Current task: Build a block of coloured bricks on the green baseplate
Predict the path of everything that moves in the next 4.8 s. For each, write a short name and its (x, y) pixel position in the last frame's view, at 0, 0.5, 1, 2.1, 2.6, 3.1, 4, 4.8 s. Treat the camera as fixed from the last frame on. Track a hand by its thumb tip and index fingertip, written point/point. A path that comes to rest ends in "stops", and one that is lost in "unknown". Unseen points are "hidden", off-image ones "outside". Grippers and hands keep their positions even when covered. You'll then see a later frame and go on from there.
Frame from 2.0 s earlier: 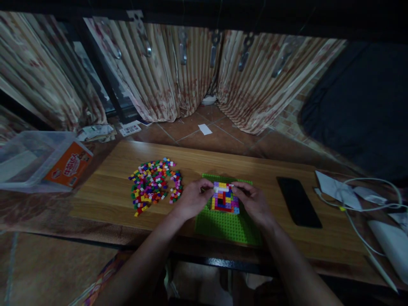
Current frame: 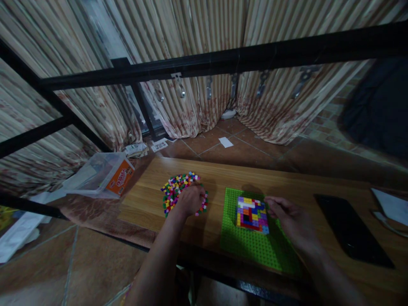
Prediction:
left hand: (201, 199)/(205, 198) (201, 196)/(201, 198) (232, 198)/(228, 200) (245, 204)/(242, 207) (241, 202)/(239, 206) (242, 208)/(241, 209) (191, 192)/(194, 193) (168, 196)/(169, 194)
right hand: (268, 201)/(264, 199) (267, 200)/(264, 199) (257, 207)/(251, 200) (267, 202)/(259, 200) (262, 199)/(253, 199) (260, 200)/(255, 199) (274, 196)/(270, 196) (265, 201)/(263, 201)

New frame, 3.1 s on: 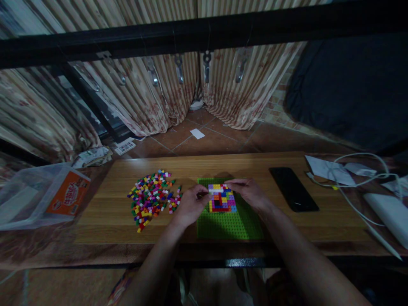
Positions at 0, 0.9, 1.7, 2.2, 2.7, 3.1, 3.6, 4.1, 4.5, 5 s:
left hand: (211, 196)/(211, 197) (160, 193)/(164, 193) (136, 203)/(137, 200) (143, 202)/(143, 201) (201, 197)/(202, 197) (211, 202)/(210, 202) (205, 206)/(207, 204) (182, 205)/(187, 201) (151, 207)/(158, 202) (127, 205)/(133, 199)
right hand: (226, 185)/(223, 185) (237, 179)/(235, 180) (231, 185)/(230, 185) (231, 184)/(231, 183) (204, 198)/(203, 191) (209, 199)/(209, 201) (205, 202)/(206, 203) (179, 204)/(185, 208) (167, 194)/(165, 196) (154, 193)/(151, 196)

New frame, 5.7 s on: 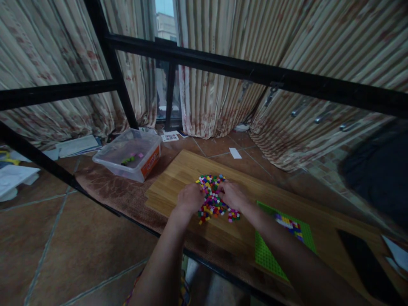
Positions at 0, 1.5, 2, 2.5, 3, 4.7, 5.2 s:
small magenta brick: hidden (318, 227) (322, 226) (323, 226) (319, 227) (310, 229) hidden
left hand: (204, 194)/(203, 195) (273, 226)/(273, 222) (273, 227)/(275, 227) (280, 231)/(277, 222) (282, 233)/(281, 225) (286, 209)/(291, 212) (284, 211)/(291, 213)
right hand: (220, 193)/(219, 193) (303, 229)/(299, 222) (308, 231)/(302, 222) (308, 230)/(301, 223) (311, 231)/(299, 221) (279, 229)/(274, 225) (267, 209)/(272, 213)

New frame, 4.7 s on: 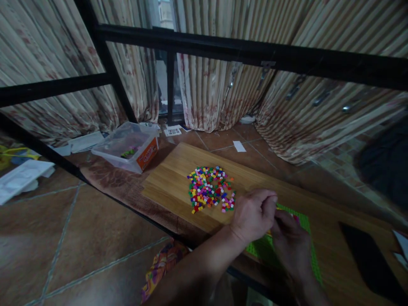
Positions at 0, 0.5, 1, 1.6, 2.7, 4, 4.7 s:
left hand: (274, 199)/(280, 201) (272, 201)/(279, 203) (262, 192)/(269, 193) (266, 205)/(269, 206) (273, 209)/(272, 210) (274, 210)/(269, 208) (207, 170)/(207, 171)
right hand: (268, 219)/(264, 215) (259, 199)/(264, 203) (234, 200)/(230, 202) (291, 217)/(285, 216) (276, 212)/(278, 210) (287, 210)/(279, 209) (285, 212)/(279, 210)

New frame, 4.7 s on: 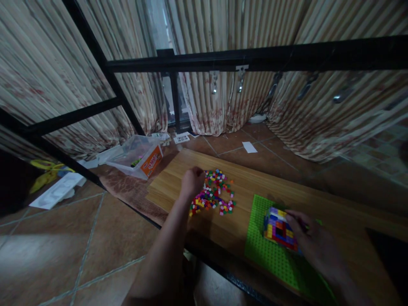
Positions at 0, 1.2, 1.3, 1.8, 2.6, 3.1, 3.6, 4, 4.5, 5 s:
small yellow brick: hidden hidden hidden hidden (276, 212) (282, 214) (282, 214) (261, 204) (264, 213) (264, 215)
left hand: (204, 174)/(205, 174) (190, 180)/(194, 175) (191, 181)/(195, 176) (197, 185)/(199, 182) (282, 216)/(276, 214) (289, 220)/(282, 221) (290, 220)/(282, 219) (262, 207)/(264, 206) (264, 216)/(272, 216) (264, 217)/(272, 216)
right hand: (288, 215)/(285, 214) (288, 216)/(284, 215) (288, 217)/(284, 215) (288, 216)/(282, 215) (276, 218)/(275, 216) (285, 220)/(284, 223) (290, 222)/(287, 222) (302, 221)/(295, 217) (283, 218)/(282, 216) (282, 218)/(285, 213)

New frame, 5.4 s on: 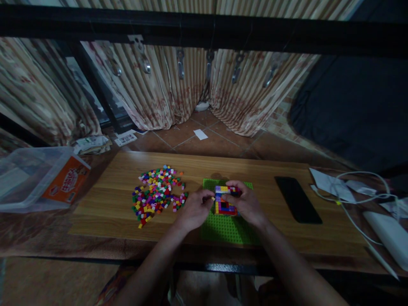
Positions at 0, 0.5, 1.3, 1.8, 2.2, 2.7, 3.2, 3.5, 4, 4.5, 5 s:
left hand: (213, 201)/(219, 198) (211, 200)/(215, 199) (216, 198)/(218, 199) (216, 197)/(218, 197) (215, 197)/(219, 195) (214, 197)/(219, 195) (202, 193)/(208, 189) (185, 187)/(191, 185) (135, 193)/(137, 189) (143, 193)/(146, 191) (143, 194)/(151, 191)
right hand: (222, 194)/(225, 187) (228, 190)/(229, 183) (234, 185)/(231, 184) (222, 193)/(223, 186) (220, 193)/(223, 187) (219, 193)/(221, 188) (221, 191)/(223, 186) (219, 196)/(223, 189) stops

